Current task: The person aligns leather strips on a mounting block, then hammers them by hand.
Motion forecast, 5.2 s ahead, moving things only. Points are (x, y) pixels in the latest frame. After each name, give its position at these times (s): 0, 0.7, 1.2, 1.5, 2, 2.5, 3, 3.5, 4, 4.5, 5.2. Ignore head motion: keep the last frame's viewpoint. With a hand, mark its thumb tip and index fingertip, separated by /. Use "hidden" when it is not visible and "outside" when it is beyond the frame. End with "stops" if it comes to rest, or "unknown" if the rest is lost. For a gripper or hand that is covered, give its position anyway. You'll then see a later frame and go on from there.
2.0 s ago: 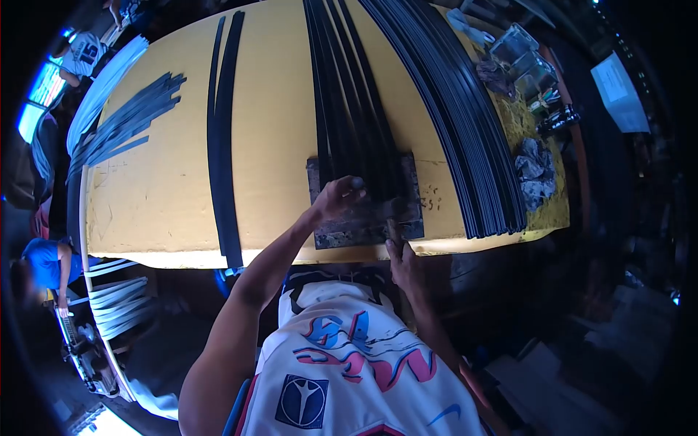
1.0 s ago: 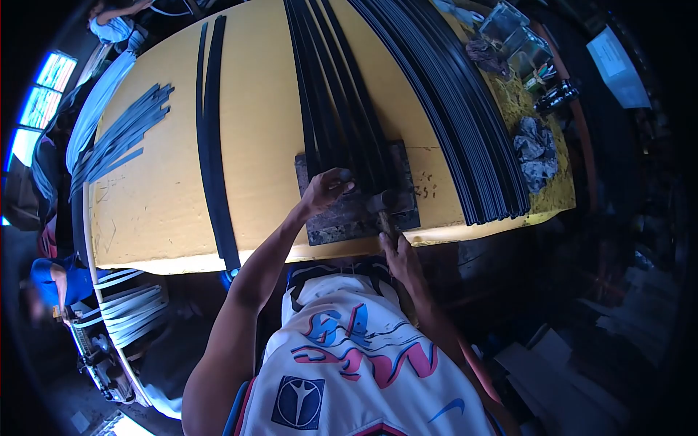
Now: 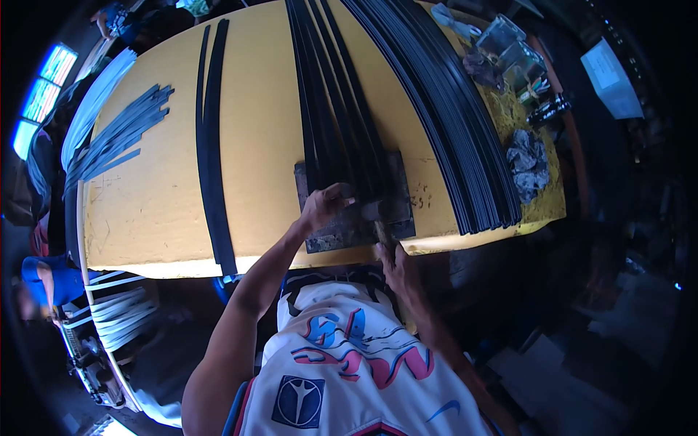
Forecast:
wooden-handled hammer: (382, 230) (393, 234) (404, 226) (405, 227) (404, 226) (564, 268) (420, 223) (412, 227) (410, 228) (418, 224) (426, 229)
small metal punch: (346, 193) (345, 201) (361, 183) (361, 183) (363, 187) (366, 197) (368, 192) (377, 178) (378, 180) (381, 186) (380, 189)
left hand: (350, 201)/(350, 191) (354, 207)/(354, 196) (369, 189)/(366, 184) (369, 192)/(366, 186) (370, 196)/(368, 186) (369, 207)/(370, 189) (375, 200)/(372, 199) (384, 186)/(381, 179) (384, 188)/(381, 182) (386, 194)/(385, 184) (384, 196)/(384, 187)
right hand: (379, 246)/(389, 249) (387, 248)/(396, 258) (403, 240)/(411, 249) (402, 240)/(410, 249) (402, 241)/(410, 246) (531, 281)/(500, 234) (418, 236)/(423, 255) (412, 243)/(416, 248) (410, 247)/(415, 250) (417, 238)/(423, 243) (424, 248)/(428, 256)

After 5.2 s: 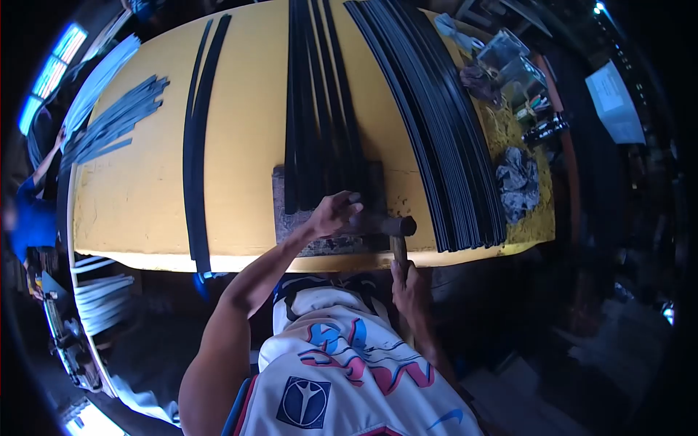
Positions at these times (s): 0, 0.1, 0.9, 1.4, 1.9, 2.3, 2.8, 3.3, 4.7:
wooden-handled hammer: (398, 244) (398, 243) (393, 245) (391, 244) (482, 234) (396, 233) (319, 224) (228, 172) (227, 179)
small metal punch: (354, 199) (360, 200) (368, 190) (370, 191) (371, 203) (365, 204) (271, 234) (220, 230) (221, 238)
larger bunch of black leather strips: (320, 97) (320, 97) (320, 97) (320, 97) (320, 97) (320, 97) (320, 97) (320, 97) (316, 82)
left hand: (358, 206)/(359, 198) (364, 209)/(363, 205) (372, 198)/(371, 190) (374, 200)/(372, 192) (375, 213)/(376, 196) (371, 212)/(373, 192) (278, 236)/(277, 234) (227, 231)/(220, 224) (310, 153)/(293, 152)
right hand: (393, 264)/(399, 271) (393, 260)/(398, 269) (390, 262)/(395, 269) (388, 263)/(394, 270) (456, 253)/(450, 244) (395, 255)/(403, 258) (323, 245)/(338, 234) (232, 197)/(237, 175) (334, 152)/(348, 151)

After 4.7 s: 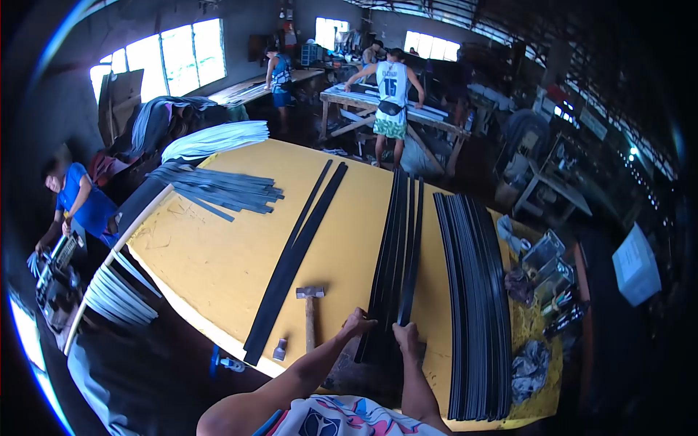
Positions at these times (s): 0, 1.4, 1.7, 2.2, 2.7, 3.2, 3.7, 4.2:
larger bunch of black leather strips: (397, 265) (400, 256) (398, 262) (400, 290) (418, 336) (464, 395) (491, 351) (472, 313)
left hand: (377, 321)/(363, 314) (384, 310)/(391, 315) (392, 293)/(407, 304) (393, 279)/(414, 279) (393, 267)/(417, 265) (359, 226)/(382, 221) (474, 215)/(474, 222) (470, 241)/(461, 243)
right hand: (395, 326)/(404, 328) (385, 324)/(396, 313) (387, 317)/(409, 300) (402, 389)/(424, 365) outside unknown

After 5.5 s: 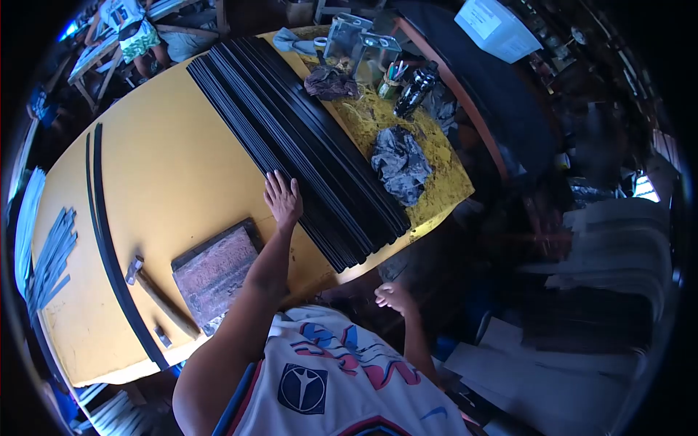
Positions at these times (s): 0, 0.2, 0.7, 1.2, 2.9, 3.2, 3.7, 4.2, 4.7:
smaller bunch of black leather strips: (106, 249) (106, 249) (106, 249) (106, 249) hidden (147, 252) (179, 181) (191, 215) (192, 218)
left hand: (294, 182)/(274, 172) (312, 204)/(290, 191) (333, 325)/(328, 308) (144, 331)/(126, 339) unknown
right hand: (373, 290)/(374, 294) (351, 275)/(355, 276) (337, 280)/(339, 279) (174, 355)/(175, 348) unknown

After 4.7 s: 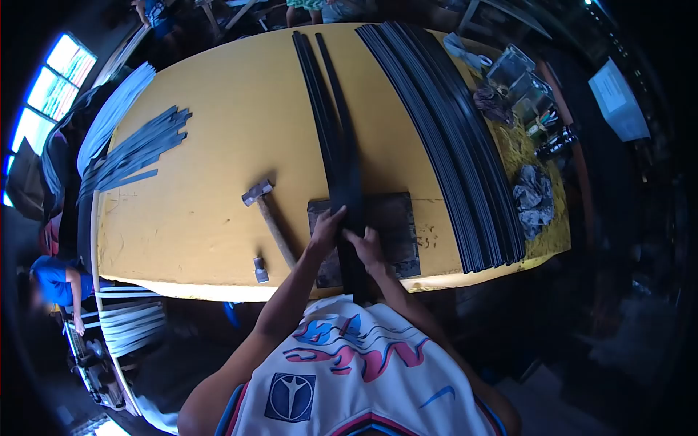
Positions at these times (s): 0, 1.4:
smaller bunch of black leather strips: (341, 169) (334, 140)
left hand: (344, 206)/(349, 206) (336, 182)/(332, 186)
right hand: (345, 229)/(346, 224) (364, 177)/(364, 174)

